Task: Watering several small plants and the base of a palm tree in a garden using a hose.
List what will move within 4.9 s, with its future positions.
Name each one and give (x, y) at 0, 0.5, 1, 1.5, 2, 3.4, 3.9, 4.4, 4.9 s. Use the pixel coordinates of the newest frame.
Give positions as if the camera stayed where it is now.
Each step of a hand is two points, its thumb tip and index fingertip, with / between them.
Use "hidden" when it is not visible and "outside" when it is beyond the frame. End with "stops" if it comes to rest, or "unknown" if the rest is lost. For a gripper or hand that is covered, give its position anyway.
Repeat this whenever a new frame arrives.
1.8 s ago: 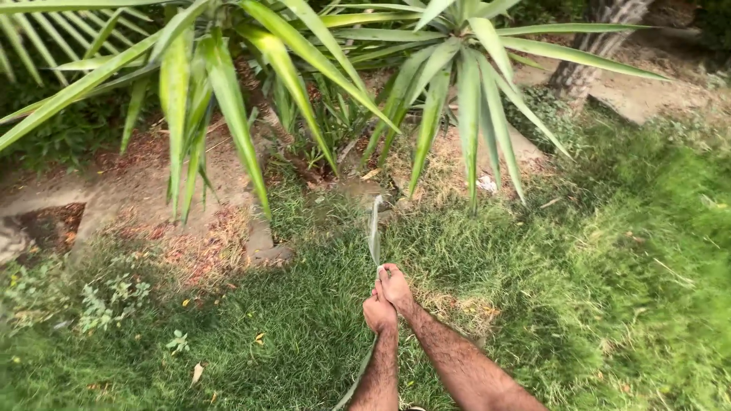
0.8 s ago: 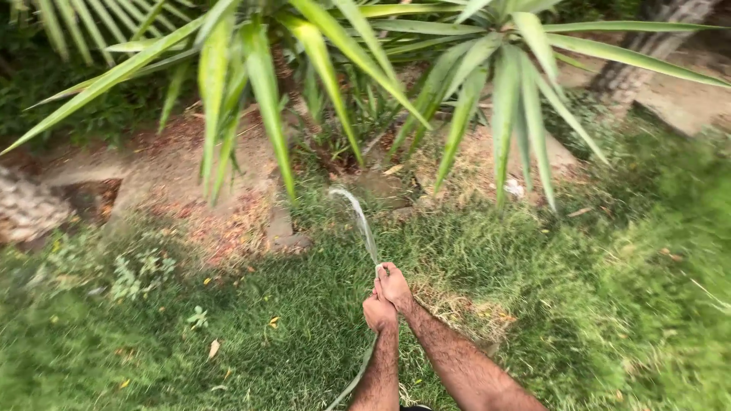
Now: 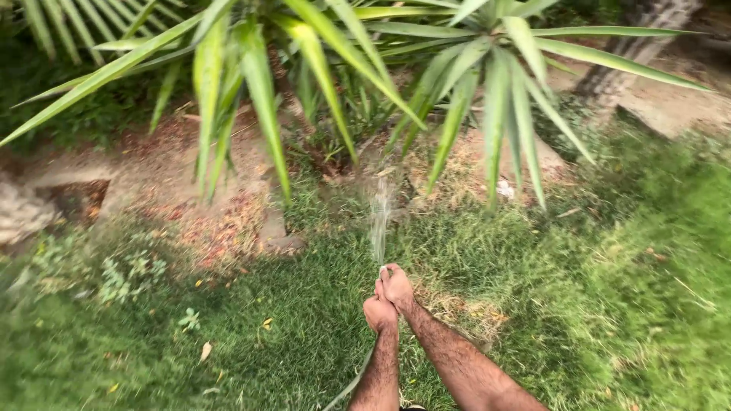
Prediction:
pale green garden hose: (364, 366) (362, 383) (375, 368) (371, 370) (353, 385) (354, 383) (362, 357) (360, 362) (358, 371)
left hand: (380, 278)/(389, 298) (373, 278)/(383, 295) (396, 278)/(400, 297) (390, 279)/(397, 298) (368, 281)/(379, 299) (369, 275)/(379, 296) (378, 272)/(383, 293) stops
right hand: (381, 267)/(381, 268) (372, 268)/(373, 268) (396, 266)/(397, 268) (389, 269)/(390, 270) (368, 270)/(368, 271) (370, 264)/(370, 264) (379, 262)/(380, 263) stops

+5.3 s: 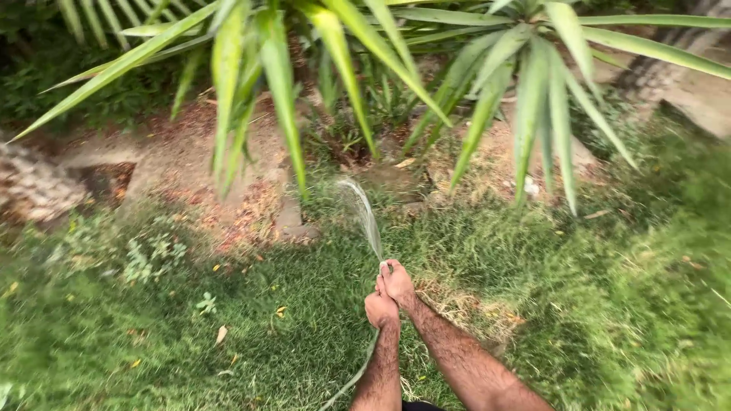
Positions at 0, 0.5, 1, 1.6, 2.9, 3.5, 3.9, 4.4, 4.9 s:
pale green garden hose: (367, 362) (355, 375) (352, 375) (363, 364) (372, 359) (369, 364) (359, 394) (382, 385) outside
left hand: (380, 274)/(386, 294) (377, 274)/(384, 294) (369, 274)/(377, 293) (380, 278)/(386, 297) (390, 273)/(397, 293) (391, 277)/(398, 299) (389, 288)/(400, 309) (395, 312)/(407, 332) (425, 350)/(434, 369)
right hand: (381, 264)/(381, 265) (378, 263)/(378, 265) (369, 264)/(369, 265) (380, 266)/(380, 267) (391, 261)/(392, 263) (393, 266)/(393, 268) (390, 277)/(390, 276) (392, 299)/(394, 297) (418, 338)/(419, 331)

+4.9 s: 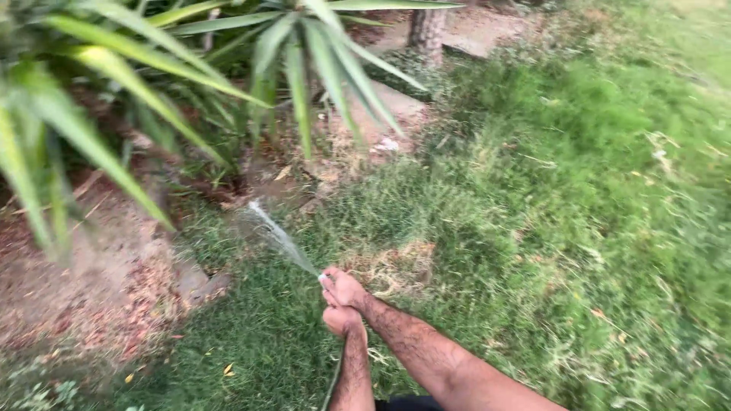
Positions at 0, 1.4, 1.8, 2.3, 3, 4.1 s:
pale green garden hose: (338, 368) (472, 260) (485, 220) (522, 165) (549, 86) (543, 123)
left hand: (328, 285)/(345, 302) (482, 210)/(477, 222) (500, 164)/(495, 182) (550, 89)/(541, 104) outside/(594, 10) (528, 81)/(530, 95)
right hand: (320, 280)/(320, 278) (476, 202)/(477, 199) (497, 157)/(495, 159) (541, 88)/(535, 92) outside/(583, 1) (517, 82)/(513, 85)

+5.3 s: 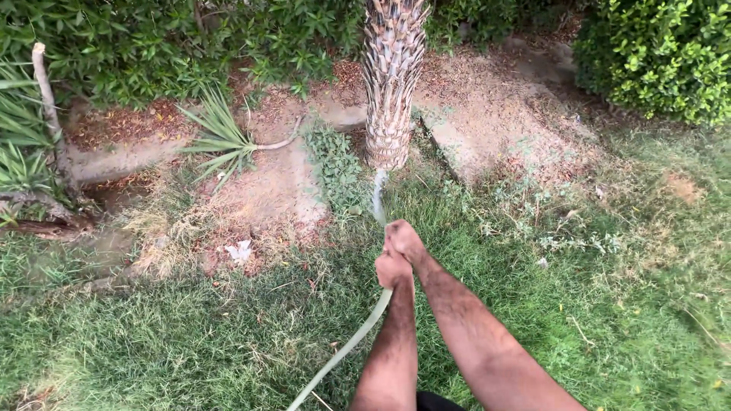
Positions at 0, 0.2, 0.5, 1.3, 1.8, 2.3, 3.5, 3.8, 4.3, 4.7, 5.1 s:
pale green garden hose: (353, 341) (349, 341) (368, 354) (360, 348) (354, 348) (359, 348) (364, 351) (371, 351) (358, 355) (343, 351) (359, 343)
left hand: (390, 239)/(398, 257) (381, 254)/(387, 266) (382, 272)/(385, 282) (377, 273)/(383, 286) (381, 273)/(382, 284) (394, 281)/(391, 293) (396, 283)/(395, 299) (400, 279)/(400, 294) (380, 276)/(384, 294) (378, 257)/(381, 274) (403, 249)/(403, 264)
right hand: (387, 229)/(387, 239) (377, 239)/(378, 241) (377, 260)/(379, 260) (373, 263)/(375, 262) (378, 262)/(380, 261) (387, 264)/(392, 264) (391, 269)/(397, 267) (398, 268)/(402, 266) (379, 264)/(384, 263) (378, 247)/(382, 245) (403, 236)/(407, 237)

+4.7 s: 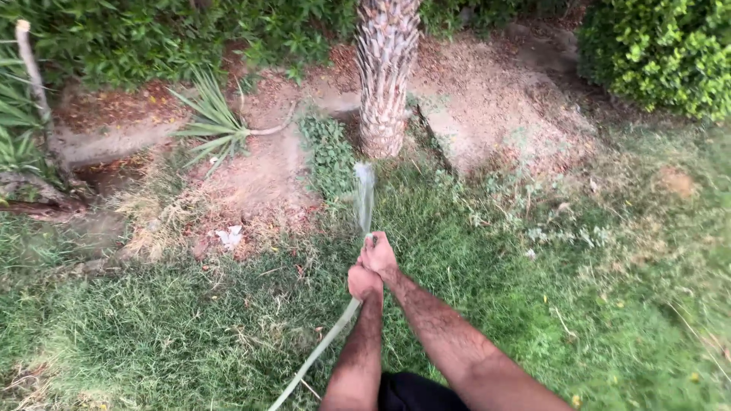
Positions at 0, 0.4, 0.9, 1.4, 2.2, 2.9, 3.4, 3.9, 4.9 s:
pale green garden hose: (328, 339) (344, 332) (330, 338) (331, 340) (352, 333) (344, 339) (356, 336) (343, 340) (349, 335)
left hand: (364, 248)/(368, 264) (390, 240)/(390, 255) (370, 245)/(373, 260) (369, 253)/(372, 268) (388, 252)/(390, 269) (378, 253)/(381, 269) (395, 255)/(395, 273) (374, 256)/(377, 272) (389, 262)/(387, 277)
right hand: (365, 238)/(370, 236) (391, 227)/(394, 228) (371, 232)/(375, 233) (368, 240)/(372, 239) (388, 240)/(392, 241) (376, 242)/(380, 243) (392, 246)/(395, 246) (372, 245)/(375, 245) (382, 248)/(388, 247)

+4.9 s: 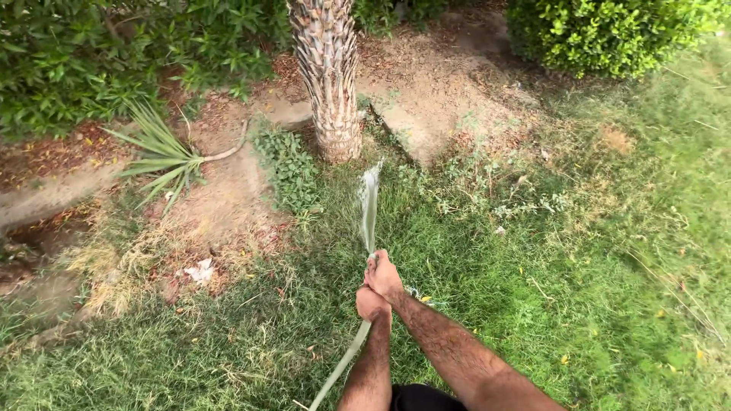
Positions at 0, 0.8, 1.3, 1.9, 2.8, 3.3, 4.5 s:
left hand: (377, 274)/(377, 288) (370, 275)/(371, 292) (367, 274)/(370, 293) (365, 273)/(370, 290) (369, 280)/(369, 294) stops

